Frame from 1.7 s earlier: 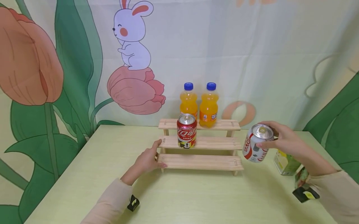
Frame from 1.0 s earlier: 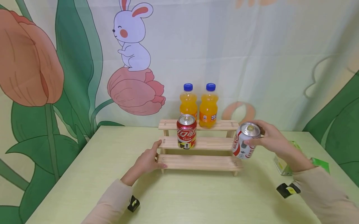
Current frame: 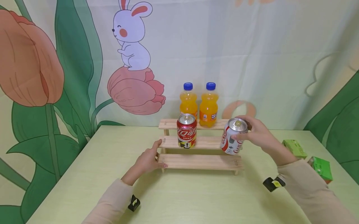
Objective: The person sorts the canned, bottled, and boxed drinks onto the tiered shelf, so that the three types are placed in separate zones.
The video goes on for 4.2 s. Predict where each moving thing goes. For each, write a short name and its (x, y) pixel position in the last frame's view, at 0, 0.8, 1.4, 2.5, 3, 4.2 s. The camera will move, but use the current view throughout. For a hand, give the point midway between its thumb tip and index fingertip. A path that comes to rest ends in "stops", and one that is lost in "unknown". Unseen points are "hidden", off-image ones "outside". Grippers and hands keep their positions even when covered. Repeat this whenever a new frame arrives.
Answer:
white Coca-Cola can: (233, 136) (226, 133) (218, 132) (211, 132) stops
right hand: (229, 126) (222, 123) (214, 122) (208, 121) (212, 120) (235, 131)

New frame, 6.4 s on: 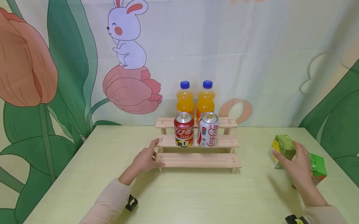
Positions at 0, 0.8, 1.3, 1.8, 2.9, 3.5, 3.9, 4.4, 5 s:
green and yellow juice box: (282, 151) (280, 150) (280, 151) (280, 152) (278, 153) (269, 155) (263, 157) (257, 159) (245, 160)
right hand: (277, 143) (280, 138) (277, 137) (279, 137) (276, 136) (265, 138) (260, 142) (254, 144) (242, 145)

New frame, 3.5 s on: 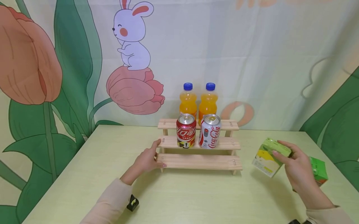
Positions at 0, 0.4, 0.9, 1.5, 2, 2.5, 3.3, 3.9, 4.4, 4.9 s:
green and yellow juice box: (271, 157) (266, 159) (259, 160) (248, 161) (238, 159) (227, 160) (212, 158) (204, 157) (201, 157) (196, 156)
right hand: (266, 140) (261, 145) (255, 147) (244, 147) (234, 146) (224, 146) (209, 145) (201, 145) (198, 145) (194, 144)

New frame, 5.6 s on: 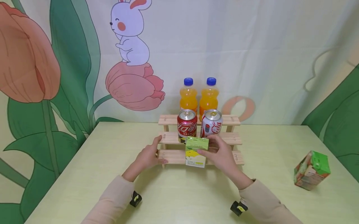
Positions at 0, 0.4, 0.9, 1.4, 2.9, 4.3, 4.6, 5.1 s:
green and yellow juice box: (196, 152) (196, 152) (191, 149) (187, 148) stops
right hand: (200, 142) (201, 144) (197, 142) (192, 141) (221, 148) (265, 154) (277, 153) (305, 151)

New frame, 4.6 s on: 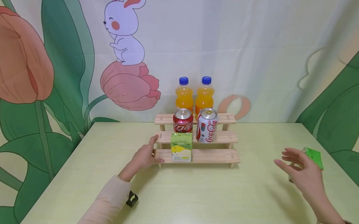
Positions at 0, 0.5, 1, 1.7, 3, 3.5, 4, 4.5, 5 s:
green and red juice box: (312, 159) (312, 159) (312, 159) (304, 167) (297, 169) (295, 167) (292, 166) (282, 165) (273, 163)
right hand: (271, 150) (298, 148) (303, 147) (300, 150) (293, 153) (290, 153) (286, 151) (281, 151) (273, 148)

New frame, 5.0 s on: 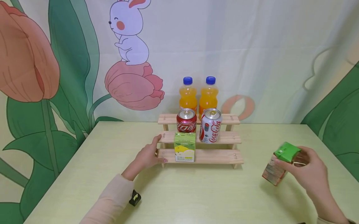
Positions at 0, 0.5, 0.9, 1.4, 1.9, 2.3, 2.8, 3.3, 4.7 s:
green and red juice box: (280, 164) (272, 160) (263, 158) (249, 157) (237, 154) (230, 152) (225, 151) (225, 152) (216, 149)
right hand: (277, 150) (271, 147) (261, 146) (247, 145) (236, 143) (228, 140) (222, 139) (222, 139) (216, 140)

